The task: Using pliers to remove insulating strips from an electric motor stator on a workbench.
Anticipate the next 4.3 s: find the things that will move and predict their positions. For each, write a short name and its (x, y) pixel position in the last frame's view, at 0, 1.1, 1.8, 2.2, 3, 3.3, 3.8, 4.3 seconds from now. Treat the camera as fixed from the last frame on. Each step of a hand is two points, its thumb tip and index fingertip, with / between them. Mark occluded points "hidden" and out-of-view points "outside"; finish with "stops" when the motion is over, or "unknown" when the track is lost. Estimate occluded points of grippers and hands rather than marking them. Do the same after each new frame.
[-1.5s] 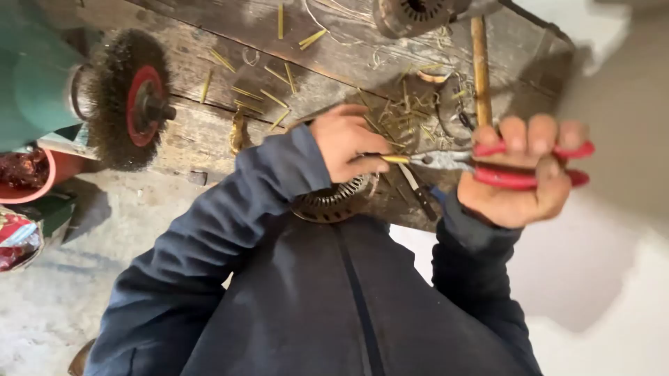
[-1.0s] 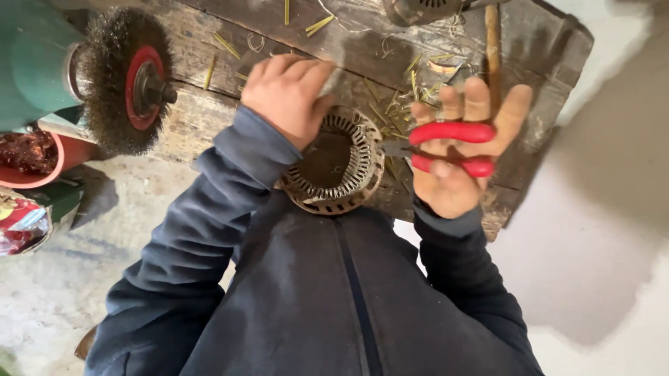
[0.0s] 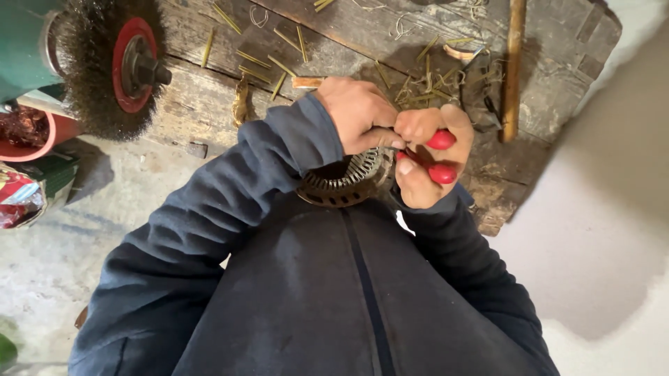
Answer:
red-handled pliers: (426, 157) (407, 180) (508, 172) (462, 165) (420, 165) (412, 172) (426, 169) (494, 175)
folded insulating strip: hidden hidden (397, 153) (263, 15) stops
left hand: (400, 148)/(384, 131) (373, 151)/(389, 128) (399, 177)/(408, 144) (364, 97)/(381, 52) (396, 145)/(398, 132) (385, 145)/(389, 135) (394, 148)/(396, 138) (367, 188)/(409, 121)
right hand: (400, 161)/(439, 107) (380, 172)/(400, 161) (547, 181)/(581, 154) (447, 183)/(555, 111) (408, 183)/(434, 130) (395, 188)/(414, 136) (411, 173)/(458, 146) (463, 177)/(487, 153)

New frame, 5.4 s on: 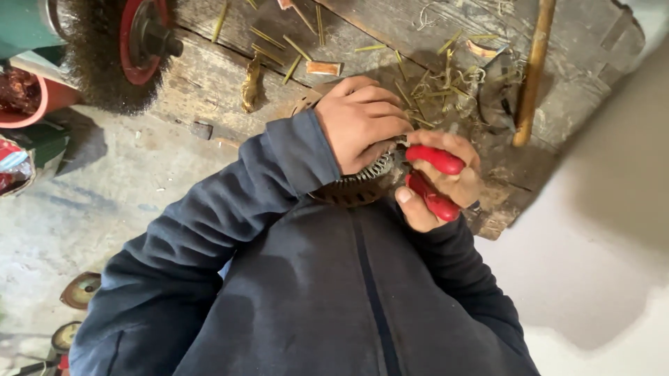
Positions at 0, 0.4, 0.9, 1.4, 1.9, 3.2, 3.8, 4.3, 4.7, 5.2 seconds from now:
red-handled pliers: (426, 178) (437, 177) (434, 176) (489, 230) (533, 193) (459, 167) (459, 172) (450, 184) (447, 189) (563, 213)
round slotted motor stator: (353, 155) (353, 155) (352, 142) (346, 146) (365, 154) (366, 144) (374, 149) (365, 150) (360, 147) (383, 146)
folded insulating strip: hidden hidden hidden (407, 164) (401, 165) (325, 83) stops
left hand: (384, 143)/(407, 129) (379, 142)/(405, 128) (370, 196)/(420, 115) (379, 201)/(432, 125) (395, 174)/(397, 165) (333, 188)/(329, 167) (394, 205)/(431, 126) (390, 194)/(427, 126) (395, 181)/(426, 129) (424, 199)/(449, 137)
right hand: (402, 189)/(474, 165) (425, 171)/(466, 148) (412, 164)/(436, 155) (452, 209)/(511, 207) (537, 210)/(627, 163) (445, 166)/(493, 141) (442, 163)/(464, 152) (435, 172)/(454, 162) (438, 193)/(455, 176) outside/(661, 221)

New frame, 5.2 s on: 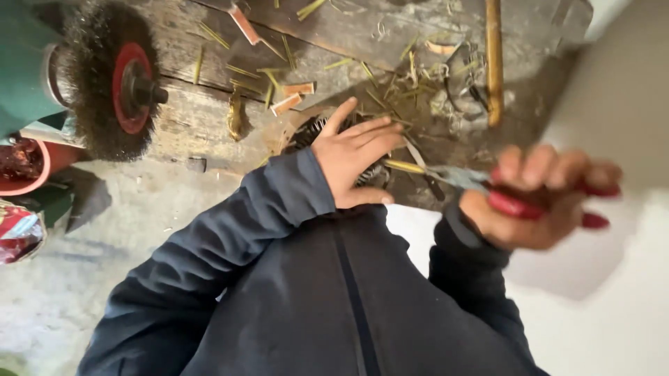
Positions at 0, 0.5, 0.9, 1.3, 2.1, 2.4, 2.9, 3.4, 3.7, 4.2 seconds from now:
red-handled pliers: (512, 193) (461, 172) (424, 180) (421, 182) (422, 174) (411, 191) (548, 209) (451, 179) (423, 186) (434, 165)
round slotted motor stator: (337, 157) (345, 167) (344, 165) (344, 165) (335, 156) (333, 161) (342, 165) (350, 168) (345, 163) (351, 155)
folded insulating strip: (405, 166) (260, 59) (264, 29) stops
folded insulating strip: hidden hidden hidden hidden hidden hidden (435, 182) (279, 73) (263, 49) (263, 49)
left hand: (387, 199)/(398, 138) (344, 136)/(338, 80) (351, 158)/(366, 129) (351, 155)/(359, 136) (369, 213)/(396, 135) (372, 204)/(393, 134) (395, 205)/(413, 129) (336, 162)/(340, 105) (306, 212)/(330, 170) (319, 185)/(324, 171)
right hand: (607, 202)/(596, 187) (448, 176)/(530, 131) (414, 195)/(475, 161) (410, 198)/(465, 154) (403, 166)/(428, 152) (390, 176)/(404, 171) (576, 216)/(627, 195) (436, 198)/(519, 149) (407, 198)/(441, 151) (413, 175)/(468, 127)

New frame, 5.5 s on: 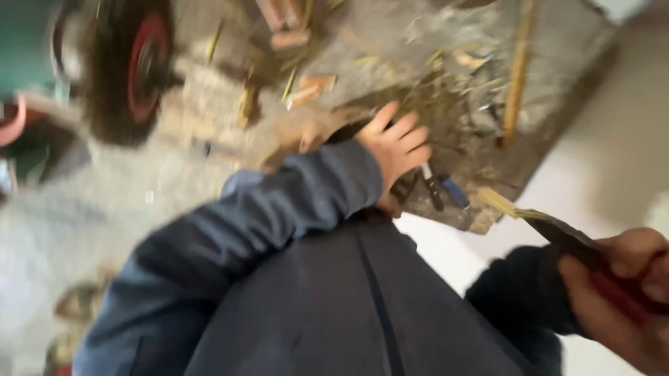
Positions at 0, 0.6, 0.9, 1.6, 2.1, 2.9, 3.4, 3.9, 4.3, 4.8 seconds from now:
red-handled pliers: (601, 266) (529, 194) (468, 187) (457, 198) (462, 188) (552, 200) (463, 191) (476, 213) (541, 217) (462, 199)
round slotted motor stator: (366, 162) (382, 172) (388, 172) (381, 168) (372, 159) (385, 164) (380, 168) (377, 167) (399, 172) (399, 172)
folded insulating strip: (498, 202) (377, 124) (385, 92) stops
folded insulating strip: hidden hidden hidden hidden hidden (423, 179) (309, 55) stops
folded insulating strip: hidden hidden hidden hidden hidden hidden hidden hidden (441, 190) (362, 72)
left hand: (392, 215)/(427, 144) (379, 149)/(381, 130) (403, 166)/(435, 128) (393, 165)/(424, 146) (386, 222)/(435, 146) (420, 199)/(425, 179) (402, 169)/(433, 138) (388, 206)/(431, 162) (414, 195)/(427, 172) (379, 173)/(409, 128)
right hand: (575, 274)/(613, 296) (539, 211)/(635, 167) (456, 201)/(521, 156) (437, 205)/(475, 163) (446, 179)/(470, 168) (572, 226)/(659, 159) (446, 206)/(522, 181) (444, 200)/(469, 192) (540, 227)/(658, 199) (449, 211)/(495, 168)

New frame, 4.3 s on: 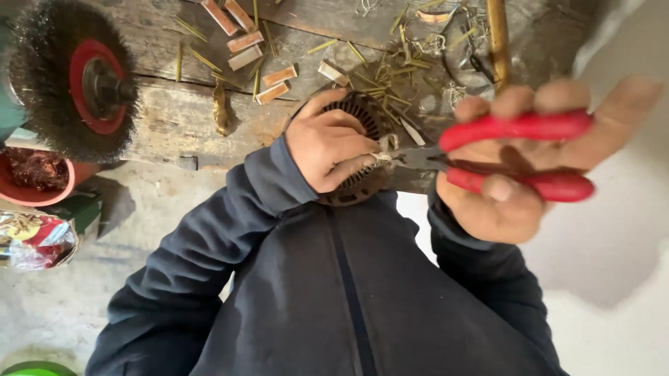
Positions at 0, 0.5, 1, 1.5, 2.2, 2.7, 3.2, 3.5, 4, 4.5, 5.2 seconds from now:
red-handled pliers: (491, 158) (419, 160) (441, 169) (476, 136) (432, 140) (441, 164) (476, 139) (441, 133) (419, 158) (423, 150) (472, 153)
round slotted motor stator: (343, 148) (343, 148) (346, 144) (363, 134) (358, 139) (350, 143) (355, 137) (355, 137) (349, 137) (353, 139) (353, 140)
folded insulating strip: (383, 157) (262, 62) stops
folded insulating strip: hidden hidden hidden (364, 140) (199, 94) stops
folded insulating strip: hidden hidden hidden hidden hidden hidden (353, 143) (321, 109) (262, 50) stops
left hand: (372, 168)/(380, 141) (327, 156)/(335, 102) (329, 207)/(311, 169) (365, 150)/(362, 129) (367, 147)/(375, 128) (361, 178)/(388, 106) (349, 149)/(355, 138) (323, 110)/(330, 72) (354, 142)/(363, 121) (356, 145)/(359, 131) (353, 156)/(359, 139)
right hand: (492, 169)/(622, 99) (407, 177)/(445, 117) (415, 165)/(441, 143) (489, 157)/(542, 67) (416, 157)/(477, 91) (418, 160)/(432, 141) (470, 166)/(581, 69) (427, 156)/(497, 98) (403, 173)/(434, 129) (409, 162)/(464, 119) (468, 174)/(574, 100)

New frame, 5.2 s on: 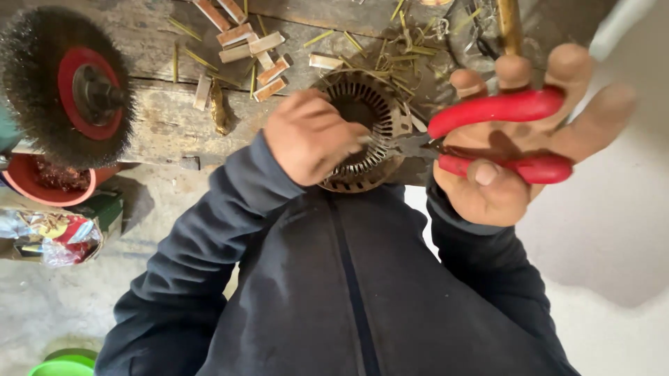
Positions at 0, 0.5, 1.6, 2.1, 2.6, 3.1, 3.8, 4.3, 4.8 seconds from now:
red-handled pliers: (481, 141) (431, 152) (426, 158) (552, 187) (553, 166) (475, 168) (450, 161) (454, 155) (506, 155)
round slotted motor stator: (355, 131) (355, 131) (337, 132) (343, 121) (375, 134) (358, 141) (369, 135) stops
folded insulating strip: (368, 141) (230, 69) stops
folded insulating strip: hidden hidden hidden (428, 151) (306, 110) (245, 28) stops
left hand: (357, 147)/(363, 129) (348, 125)/(366, 108) (378, 184)/(397, 104) (393, 193)/(406, 104) (322, 106)/(334, 79) (384, 156)/(385, 149) (368, 136)/(389, 119) (391, 160)/(403, 124) (338, 126)/(342, 115)
right hand: (478, 164)/(602, 73) (415, 169)/(460, 155) (397, 153)/(418, 139) (529, 207)/(644, 181) (550, 188)/outside (442, 191)/(516, 148) (430, 184)/(483, 135) (439, 148)/(458, 140) (495, 176)/(647, 112)

